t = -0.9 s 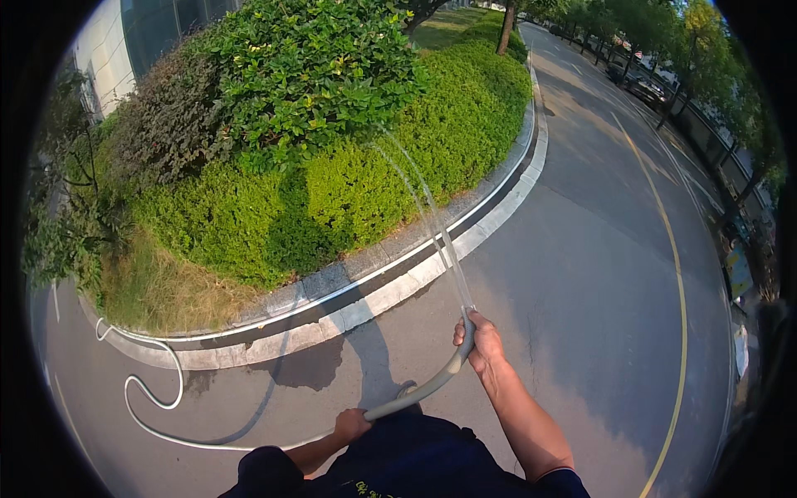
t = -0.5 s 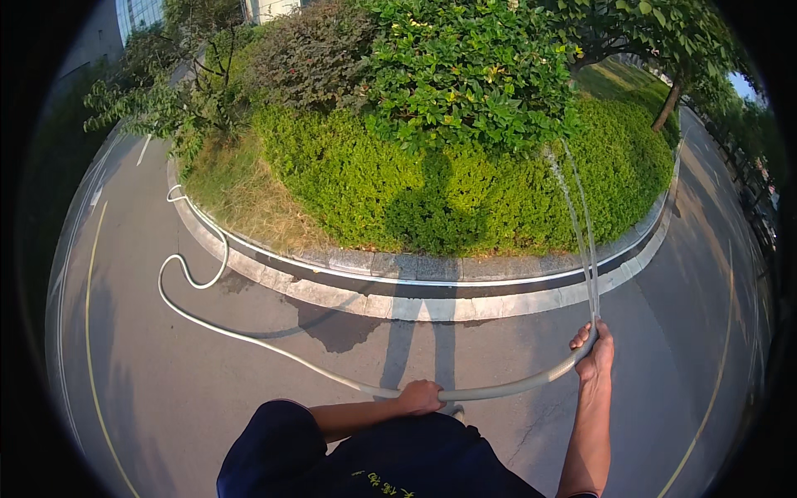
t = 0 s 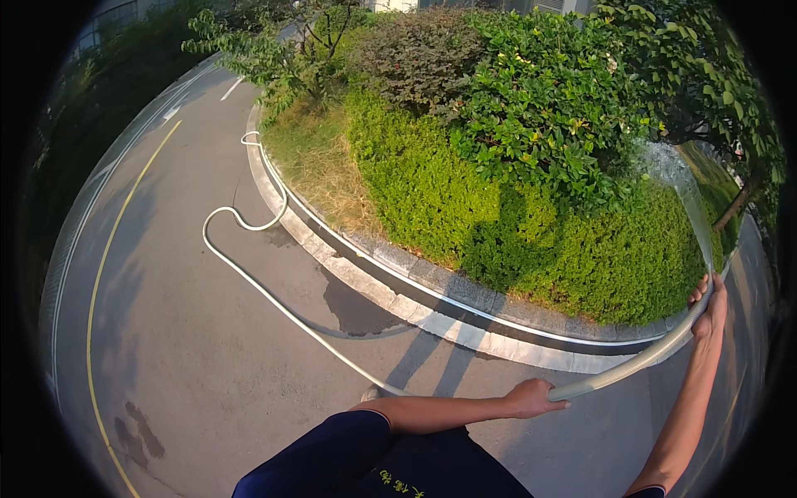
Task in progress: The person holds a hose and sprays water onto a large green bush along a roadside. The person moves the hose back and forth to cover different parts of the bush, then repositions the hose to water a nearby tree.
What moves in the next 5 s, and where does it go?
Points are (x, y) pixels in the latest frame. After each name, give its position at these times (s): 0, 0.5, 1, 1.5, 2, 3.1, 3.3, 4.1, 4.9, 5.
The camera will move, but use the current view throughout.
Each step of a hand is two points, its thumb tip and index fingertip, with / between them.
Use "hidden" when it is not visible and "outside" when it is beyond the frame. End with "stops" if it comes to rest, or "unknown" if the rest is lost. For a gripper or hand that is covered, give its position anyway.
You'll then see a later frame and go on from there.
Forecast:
white garden hose: (592, 383) (567, 322) (538, 250) (534, 151) (452, 84) (385, 45) (383, 43) (398, 23) (428, 3) outside
left hand: (566, 405)/(546, 404) (523, 344)/(502, 349) (500, 255)/(489, 272) (467, 128)/(452, 163) (367, 63)/(360, 89) (316, 34)/(313, 47) (317, 31)/(315, 43) (354, 6)/(352, 14) (351, 23)/(360, 18) (344, 34)/(352, 30)
right hand: (714, 272)/(707, 278) (670, 178)/(662, 183) (609, 104)/(589, 107) (403, 283)/(414, 278) (364, 226)/(367, 236) (331, 168)/(331, 174) (329, 158)/(329, 164) (321, 133)/(324, 135) (402, 7)/(407, 10) (404, 2)/(410, 5)

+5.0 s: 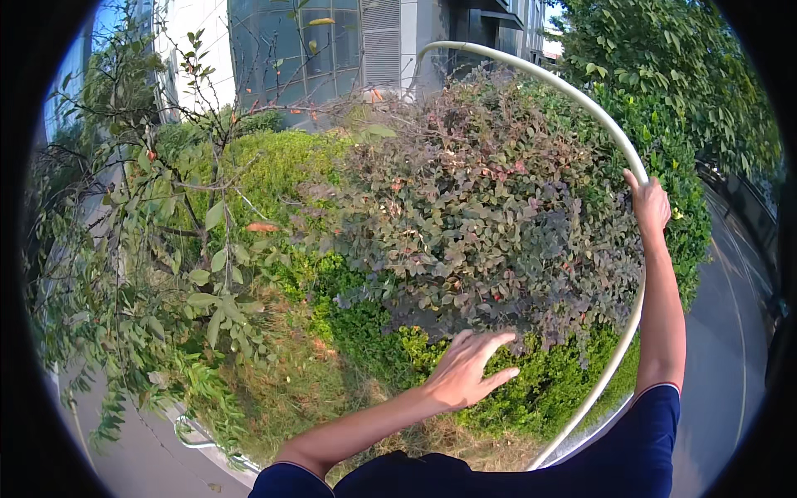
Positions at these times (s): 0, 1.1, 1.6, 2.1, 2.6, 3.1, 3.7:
white garden hose: (629, 151) (513, 258) (528, 265) (526, 284) (543, 276) (608, 185) (575, 202)
left hand: (509, 341)/(495, 303) (505, 340)/(495, 336) (522, 342)/(504, 329) (518, 338)/(513, 328) (540, 251)/(538, 244) (412, 391)/(402, 379) outside
right hand: (625, 178)/(645, 192) (491, 177)/(495, 179) (497, 192)/(496, 186) (532, 359)/(539, 355) (537, 403)/(541, 411) (648, 232)/(660, 228) (562, 414)/(571, 410)

